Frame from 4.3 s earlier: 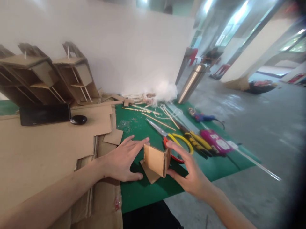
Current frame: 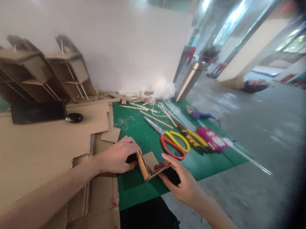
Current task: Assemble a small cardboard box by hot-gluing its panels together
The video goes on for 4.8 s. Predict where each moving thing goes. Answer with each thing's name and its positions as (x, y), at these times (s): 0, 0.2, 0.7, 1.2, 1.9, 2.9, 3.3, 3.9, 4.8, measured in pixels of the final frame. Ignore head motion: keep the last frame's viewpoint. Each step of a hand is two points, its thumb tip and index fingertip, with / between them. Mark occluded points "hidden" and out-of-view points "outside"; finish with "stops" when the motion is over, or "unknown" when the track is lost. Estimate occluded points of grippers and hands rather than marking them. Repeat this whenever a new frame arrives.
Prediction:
folded cardboard box section: (149, 170) (149, 170) (149, 170) (149, 169) (151, 158) (151, 148) (150, 143) (148, 144) (148, 151)
small square cardboard panel: (151, 163) (151, 163) (151, 163) (151, 163) (151, 163) (151, 163) (151, 163) (151, 163) (161, 170)
left hand: (134, 162)/(140, 161) (134, 162)/(140, 162) (134, 163)/(139, 162) (135, 162)/(138, 162) (140, 163)/(139, 154) (138, 153)/(143, 148) (139, 148)/(141, 131) (140, 152)/(147, 145) (137, 158)/(146, 152)
right hand: (163, 173)/(159, 155) (163, 173)/(160, 154) (161, 172)/(157, 154) (162, 171)/(158, 154) (165, 164)/(163, 146) (164, 148)/(163, 141) (163, 142)/(162, 138) (162, 170)/(159, 149) (169, 166)/(159, 164)

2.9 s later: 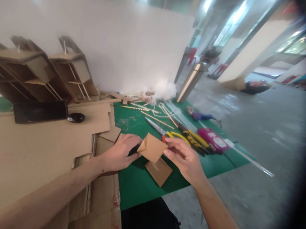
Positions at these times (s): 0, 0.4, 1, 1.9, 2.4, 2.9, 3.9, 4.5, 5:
small square cardboard panel: (159, 171) (159, 171) (159, 171) (163, 170) (161, 164) (158, 164) (157, 161) (156, 161) (155, 162)
left hand: (140, 153)/(144, 149) (140, 149)/(143, 131) (141, 152)/(148, 145) (139, 158)/(147, 152) (138, 157)/(147, 152) (138, 158)/(147, 152) (139, 157)/(147, 149) (138, 157)/(145, 149) (138, 160)/(145, 150)
right hand: (166, 149)/(164, 141) (165, 143)/(163, 138) (164, 170)/(160, 150) (170, 166)/(160, 165) (168, 165)/(162, 153) (164, 164)/(160, 146) (163, 161)/(160, 142) (161, 160)/(159, 141) (158, 160)/(159, 142)

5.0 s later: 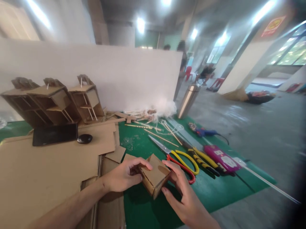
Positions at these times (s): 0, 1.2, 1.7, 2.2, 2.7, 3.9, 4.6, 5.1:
right hand: (166, 183)/(164, 163) (162, 185)/(163, 161) (161, 185)/(160, 161) (161, 185)/(159, 160) (161, 184)/(163, 157) (161, 183)/(166, 155) (161, 184)/(165, 155) (161, 184)/(162, 157)

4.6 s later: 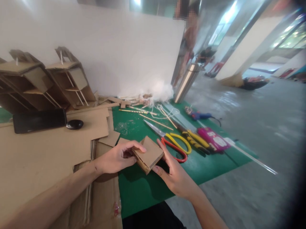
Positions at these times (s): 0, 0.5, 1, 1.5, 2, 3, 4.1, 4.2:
left hand: (137, 161)/(144, 153) (139, 165)/(144, 154) (140, 169)/(145, 156) stops

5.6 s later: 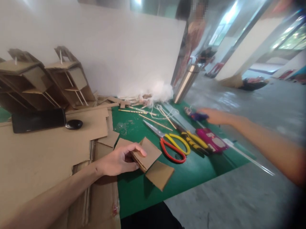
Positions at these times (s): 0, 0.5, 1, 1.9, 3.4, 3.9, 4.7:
small square cardboard panel: (160, 175) (160, 175) (160, 175) (169, 183) (155, 167) (154, 166) (155, 163)
blue hot glue gun: hidden (214, 107) (240, 210) (212, 206) (174, 164) (173, 163) (174, 161)
left hand: (138, 168)/(144, 158) (138, 169)/(145, 158) (139, 169)/(145, 158) (137, 169)/(145, 158) (139, 169)/(145, 158) (144, 176)/(145, 158) (151, 180)/(146, 144)

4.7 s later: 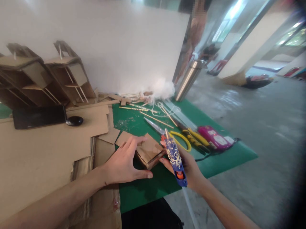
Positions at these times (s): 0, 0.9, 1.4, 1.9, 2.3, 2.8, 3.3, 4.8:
left hand: (152, 176)/(146, 141) (151, 173)/(148, 143) (150, 173)/(146, 137) (143, 167)/(153, 151) (140, 164)/(157, 156) (144, 167)/(160, 156) (152, 173)/(159, 156) (150, 167)/(159, 156)
right hand: (160, 158)/(157, 147) (161, 159)/(160, 153) (162, 159)/(160, 154) (161, 159)/(158, 148) (161, 159)/(159, 152) (160, 159)/(160, 152) (161, 158)/(161, 154) (164, 156)/(163, 150)

